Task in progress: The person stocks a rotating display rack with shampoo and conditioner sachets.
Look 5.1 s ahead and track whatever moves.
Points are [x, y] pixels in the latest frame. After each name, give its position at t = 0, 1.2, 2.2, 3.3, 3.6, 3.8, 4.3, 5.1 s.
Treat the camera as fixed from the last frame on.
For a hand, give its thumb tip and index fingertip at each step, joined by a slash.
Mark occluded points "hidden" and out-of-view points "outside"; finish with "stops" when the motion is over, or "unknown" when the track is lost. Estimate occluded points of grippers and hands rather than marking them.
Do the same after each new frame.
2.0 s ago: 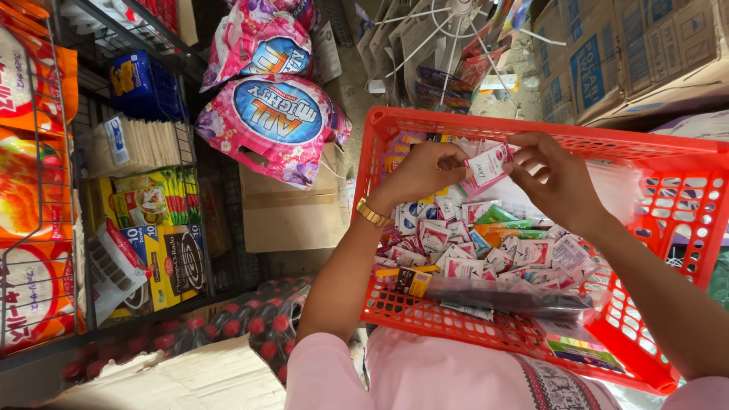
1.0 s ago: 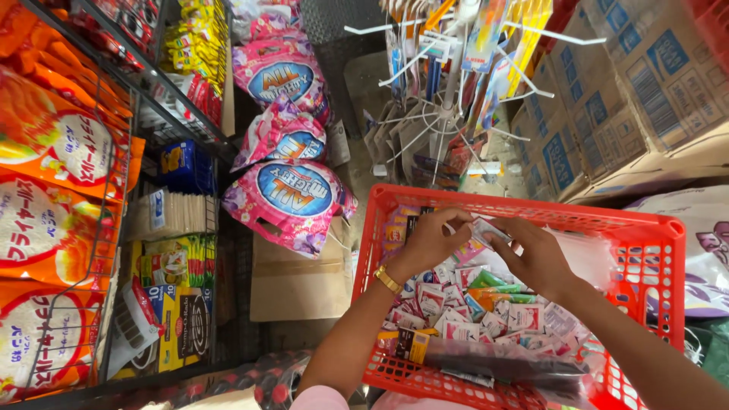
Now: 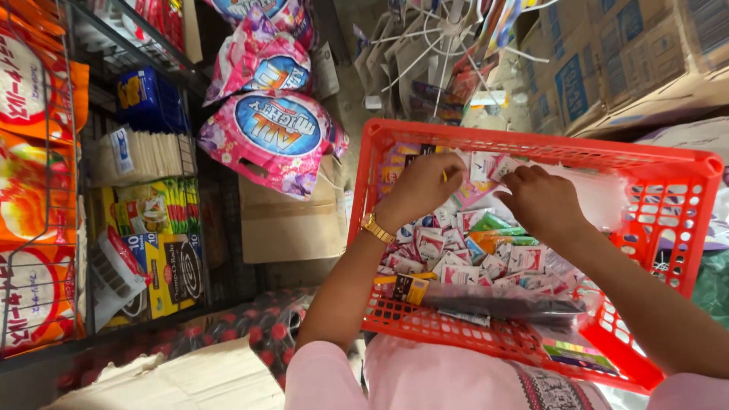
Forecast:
pink and white Dove sachet: [505, 170] hidden [523, 179] stops
white sachet with grey print: [481, 167] [488, 173] [529, 171] hidden hidden hidden hidden hidden
left hand: [462, 177]/[462, 176] [474, 189]/[458, 187] [505, 133]/[499, 131] outside outside outside outside [462, 199]/[463, 197]
right hand: [500, 195]/[505, 185] [508, 181]/[497, 175] [519, 153]/[509, 147] outside outside outside outside [493, 220]/[478, 208]

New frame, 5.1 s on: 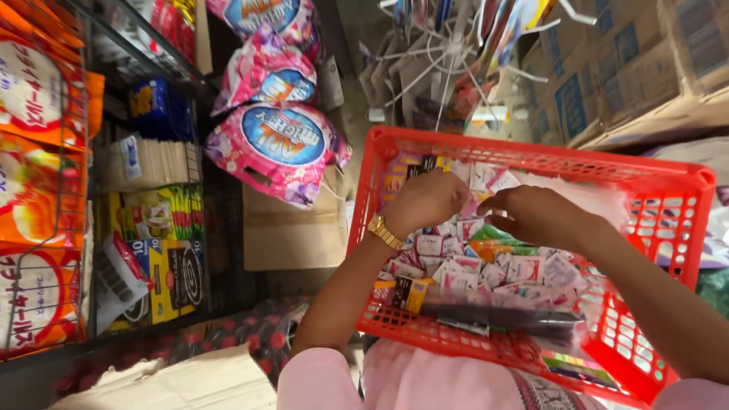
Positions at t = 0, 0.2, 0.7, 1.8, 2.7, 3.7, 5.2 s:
white sachet with pink edges: hidden hidden [450, 238] [460, 217] [488, 132] outside outside
left hand: [463, 203]/[464, 201] [421, 229]/[426, 227] [442, 231]/[441, 228] [457, 202]/[461, 198] [477, 114]/[480, 107] outside [496, 88]/[504, 71]
right hand: [493, 223]/[479, 212] [483, 228]/[471, 220] [473, 236]/[463, 224] [477, 222]/[465, 220] [501, 135]/[491, 115] outside [490, 162]/[478, 148]

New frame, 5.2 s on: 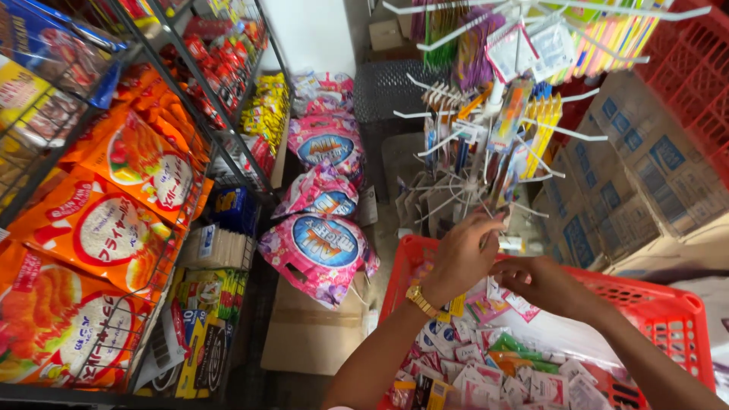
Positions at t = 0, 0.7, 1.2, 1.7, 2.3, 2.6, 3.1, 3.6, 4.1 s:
white and pink Rexona sachet: hidden hidden hidden [491, 334] [501, 308] [496, 303] [497, 303] [496, 305] [506, 303]
left hand: [495, 228]/[500, 218] [479, 343]/[479, 339] [484, 354]/[482, 353] [492, 347]/[492, 346] [495, 325]/[493, 321] [490, 314]/[488, 313] [489, 312]/[487, 308] [486, 366]/[488, 359] [479, 344]/[479, 349]
right hand: [501, 284]/[491, 273] [510, 356]/[501, 346] [511, 354]/[505, 350] [521, 342]/[515, 336] [518, 319]/[509, 316] [526, 322]/[512, 312] [526, 321]/[516, 313] [504, 326]/[522, 333] [503, 347]/[505, 341]

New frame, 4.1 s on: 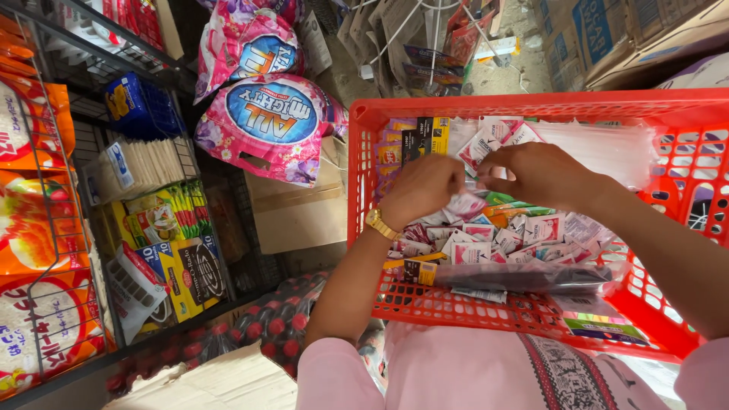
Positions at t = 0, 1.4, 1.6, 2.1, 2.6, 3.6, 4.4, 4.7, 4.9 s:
white sachet with pink border: [467, 202] [476, 144] [482, 119] outside hidden outside [495, 142] stops
white and pink sachet: hidden hidden hidden hidden hidden hidden hidden [463, 245] [473, 215]
left hand: [453, 190]/[454, 195] [465, 111]/[467, 104] [458, 83]/[472, 84] outside outside outside [470, 213]/[458, 207] [472, 201]/[466, 199] [480, 191]/[478, 191]
right hand: [482, 189]/[483, 179] [491, 138]/[479, 141] [485, 109]/[475, 113] outside unknown

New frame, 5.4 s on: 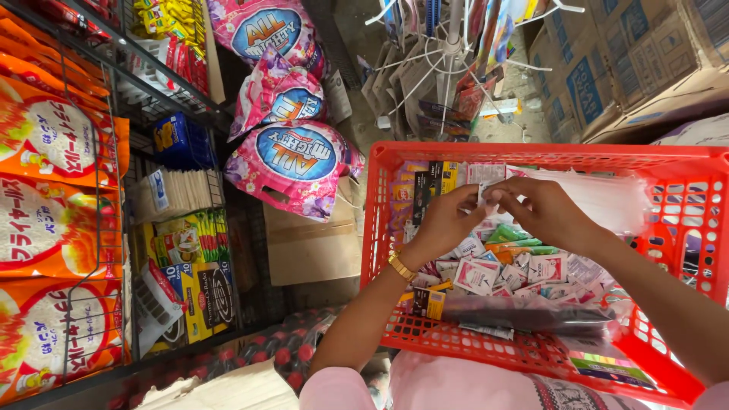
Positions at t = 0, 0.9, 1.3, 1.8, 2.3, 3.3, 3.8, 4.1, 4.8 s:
white and pink sachet: [485, 196] [494, 187] [492, 111] outside outside outside stops
white and blue sachet: hidden hidden [466, 268] [466, 268] [466, 268] [466, 268] [466, 268] [466, 268] [466, 235]
left hand: [492, 211]/[489, 193] [484, 186]/[492, 174] [477, 93]/[481, 74] outside outside [492, 1]/outside [476, 221]/[473, 217] [457, 243]/[456, 237] [465, 241]/[456, 236]
right hand: [499, 199]/[488, 192] [497, 182]/[487, 176] [489, 100]/[481, 86] outside outside outside [490, 227]/[476, 209] [488, 248]/[474, 238] [485, 228]/[484, 224]

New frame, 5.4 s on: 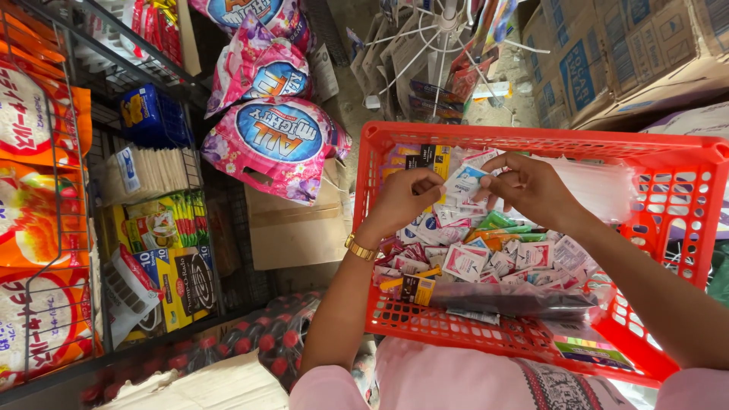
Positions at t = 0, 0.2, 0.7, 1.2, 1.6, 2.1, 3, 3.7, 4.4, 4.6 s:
white and blue sachet: [466, 182] [464, 178] [460, 173] [466, 183] [470, 178] [498, 126] outside outside outside outside
left hand: [446, 192]/[443, 191] [438, 183]/[440, 173] [441, 173]/[447, 164] [448, 182]/[451, 175] [460, 177]/[460, 172] [468, 107]/[468, 98] outside outside [482, 8]/outside [478, 104]/[493, 90]
right hand: [486, 183]/[482, 180] [490, 183]/[483, 173] [480, 206]/[466, 203] [479, 185]/[473, 170] [477, 179]/[474, 169] [497, 128]/[485, 102] outside outside [509, 56]/outside [516, 130]/[501, 94]

